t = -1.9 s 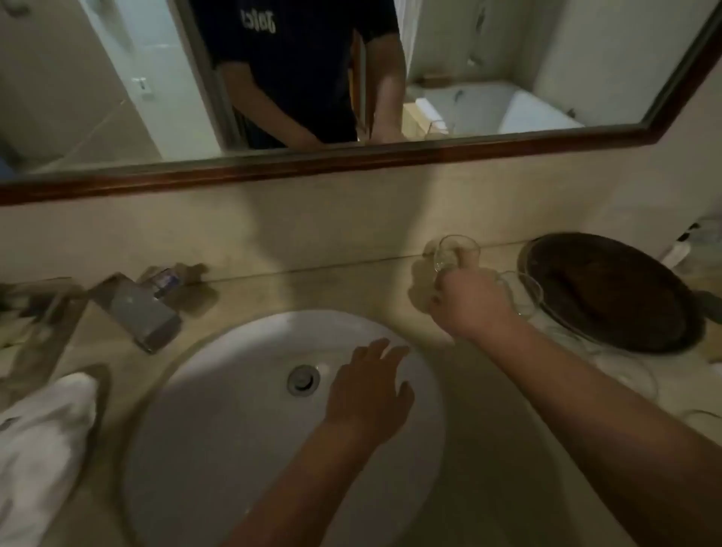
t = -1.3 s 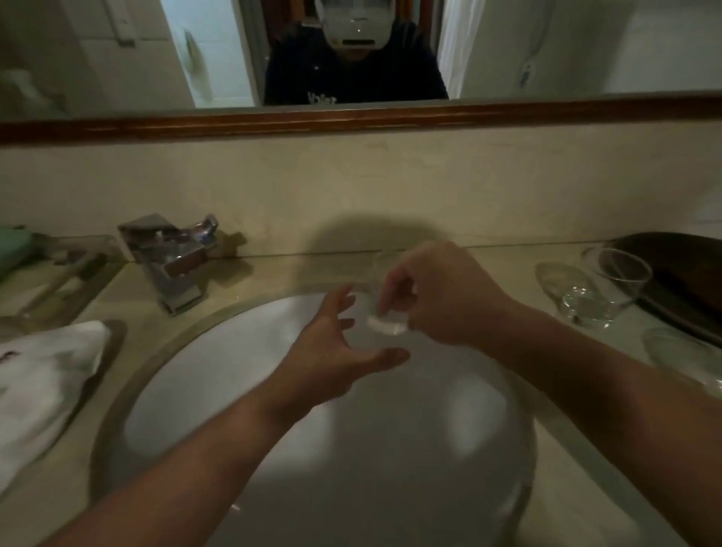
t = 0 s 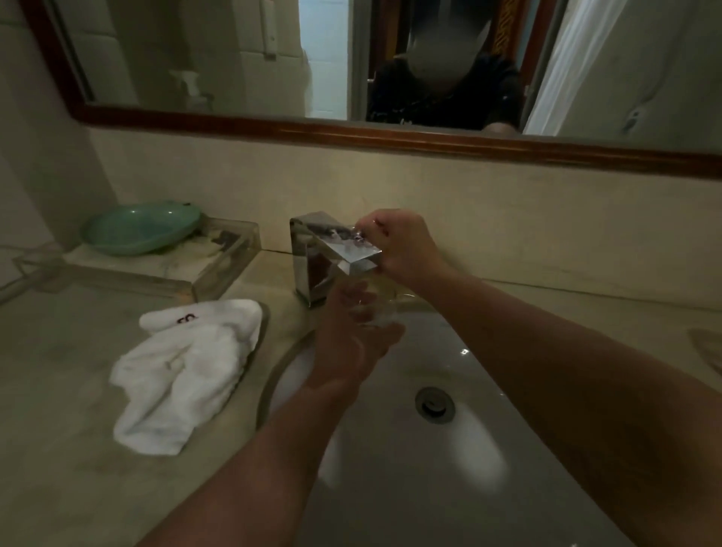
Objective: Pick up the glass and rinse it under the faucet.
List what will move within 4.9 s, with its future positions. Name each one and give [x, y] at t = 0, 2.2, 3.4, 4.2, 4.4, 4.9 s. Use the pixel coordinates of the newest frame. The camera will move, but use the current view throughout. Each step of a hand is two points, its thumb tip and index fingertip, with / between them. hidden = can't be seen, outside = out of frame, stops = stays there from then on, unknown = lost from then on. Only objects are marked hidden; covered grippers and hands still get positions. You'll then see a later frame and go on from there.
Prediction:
small clear drinking glass: [368, 305] [370, 306] [436, 439] [438, 449] [437, 453] [440, 443]
left hand: [401, 327]/[374, 290] [384, 332]/[375, 300] [431, 476]/[458, 411] [435, 476]/[457, 426] [441, 492]/[456, 440] [448, 475]/[458, 422]
right hand: [363, 238]/[366, 246] [416, 296]/[386, 237] [468, 475]/[432, 457] [470, 468]/[433, 432] [461, 474]/[434, 450] [467, 463]/[437, 448]

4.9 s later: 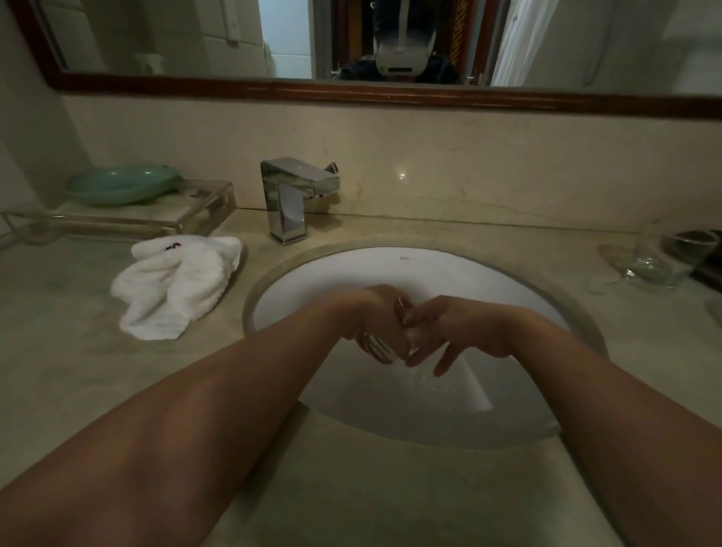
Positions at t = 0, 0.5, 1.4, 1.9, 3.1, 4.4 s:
small clear drinking glass: [399, 337] [422, 315] [423, 306] [421, 304] [415, 296] [416, 303]
left hand: [406, 360]/[415, 326] [413, 350]/[436, 307] [419, 264]/[423, 309] [412, 270]/[419, 295] [391, 252]/[399, 294] [406, 261]/[410, 302]
right hand: [420, 344]/[397, 340] [418, 337]/[422, 344] [421, 318]/[425, 332] [415, 314]/[421, 323] [412, 309]/[414, 313] [414, 312]/[414, 322]

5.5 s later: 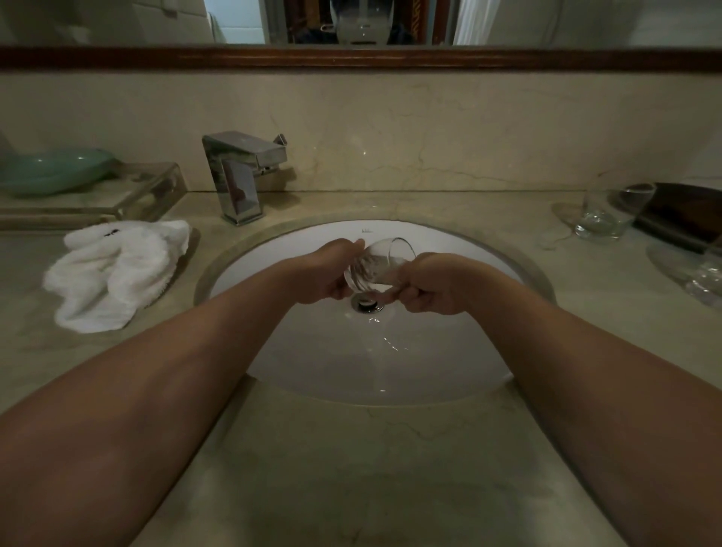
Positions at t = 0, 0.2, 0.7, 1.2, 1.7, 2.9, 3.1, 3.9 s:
small clear drinking glass: [381, 265] [384, 275] [380, 260] [377, 273] [383, 280] [383, 270] [376, 268] [381, 260]
left hand: [358, 242]/[365, 270] [365, 251]/[372, 289] [356, 240]/[359, 276] [367, 247]/[379, 292] [380, 247]/[377, 297] [370, 253]/[365, 285] [363, 239]/[359, 288] [367, 237]/[368, 257]
right hand: [392, 286]/[381, 288] [387, 292]/[393, 299] [386, 278]/[382, 282] [389, 287]/[387, 292] [381, 283]/[387, 302] [377, 272]/[387, 293] [384, 279]/[382, 289] [385, 285]/[384, 287]

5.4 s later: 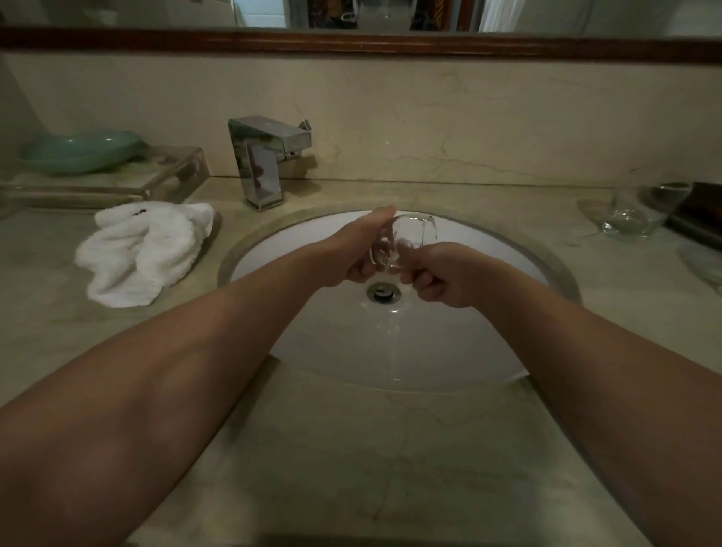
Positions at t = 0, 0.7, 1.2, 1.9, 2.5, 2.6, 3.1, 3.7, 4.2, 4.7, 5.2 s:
small clear drinking glass: [404, 241] [397, 242] [396, 240] [393, 239] [401, 259] [392, 264] [345, 236] [321, 224] [314, 219] [317, 224] [305, 250]
left hand: [393, 208]/[393, 250] [383, 228]/[379, 253] [396, 209]/[380, 223] [373, 235]/[385, 254] [416, 284]/[397, 260] [405, 294]/[393, 260] [360, 269]/[353, 246] [347, 242]/[336, 235] [343, 238]/[333, 229] [336, 243]/[334, 238] [323, 235]/[324, 244]
right hand: [396, 246]/[395, 266] [395, 250]/[390, 266] [425, 238]/[392, 247] [376, 222]/[391, 217] [416, 219]/[399, 261] [408, 210]/[389, 251] [367, 191]/[377, 148] [304, 152]/[299, 132] [308, 121]/[297, 141] [312, 137]/[298, 139] [307, 196]/[310, 226]

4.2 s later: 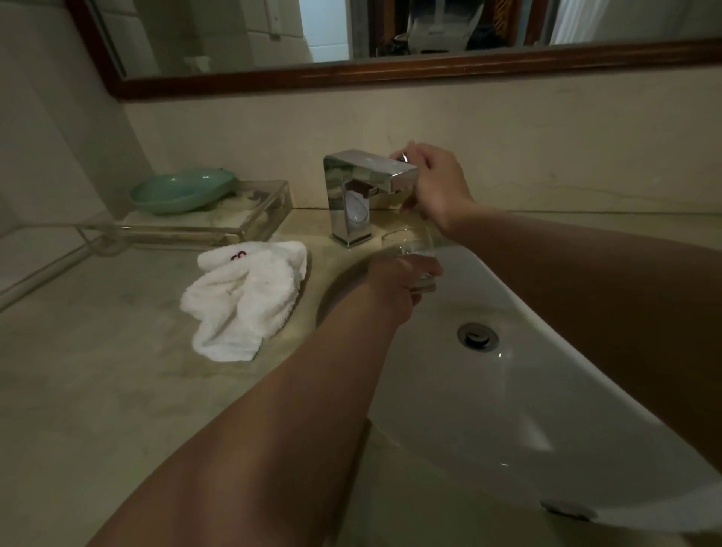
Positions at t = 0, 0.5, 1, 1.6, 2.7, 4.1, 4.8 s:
small clear drinking glass: [411, 258] [414, 264] [404, 294] [415, 285] [413, 284] [417, 275] [414, 274]
left hand: [442, 278]/[434, 270] [433, 284]/[434, 280] [424, 278]/[425, 289] [427, 249]/[427, 281] [422, 279]/[428, 280] [442, 272]/[436, 271] [429, 266]/[434, 273]
right hand: [407, 152]/[392, 174] [408, 168]/[392, 171] [411, 236]/[408, 267] [436, 239]/[433, 268] [410, 246]/[425, 266] [413, 245]/[429, 256] [405, 249]/[422, 255]

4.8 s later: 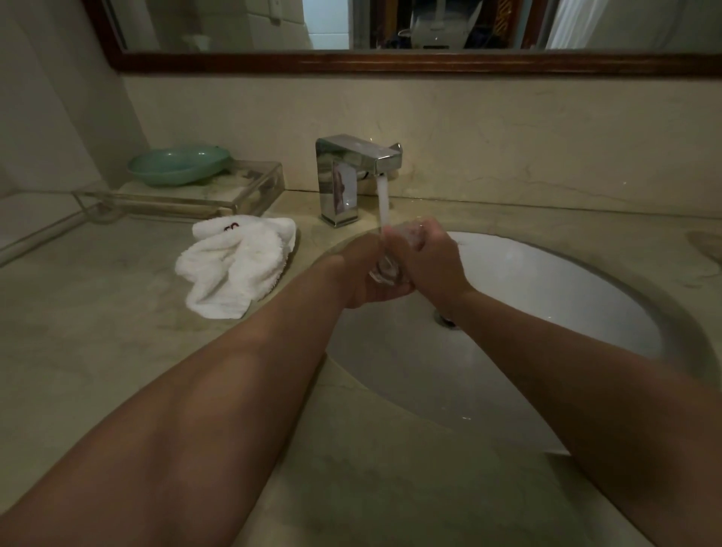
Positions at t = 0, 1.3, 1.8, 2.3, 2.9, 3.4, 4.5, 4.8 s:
small clear drinking glass: [395, 254] [379, 258] [385, 253] [392, 258] [395, 260] [392, 260] [385, 262] [387, 264]
left hand: [408, 247]/[413, 254] [385, 240]/[384, 260] [403, 235]/[399, 250] [399, 234]/[397, 259] [403, 231]/[408, 275] [398, 230]/[405, 266] [396, 245]/[404, 273] [411, 230]/[405, 279]
right hand: [387, 229]/[403, 237] [373, 230]/[385, 233] [403, 220]/[396, 241] [422, 229]/[408, 246] [424, 220]/[416, 246] [420, 221]/[409, 246] [382, 226]/[390, 244] [418, 220]/[404, 244]

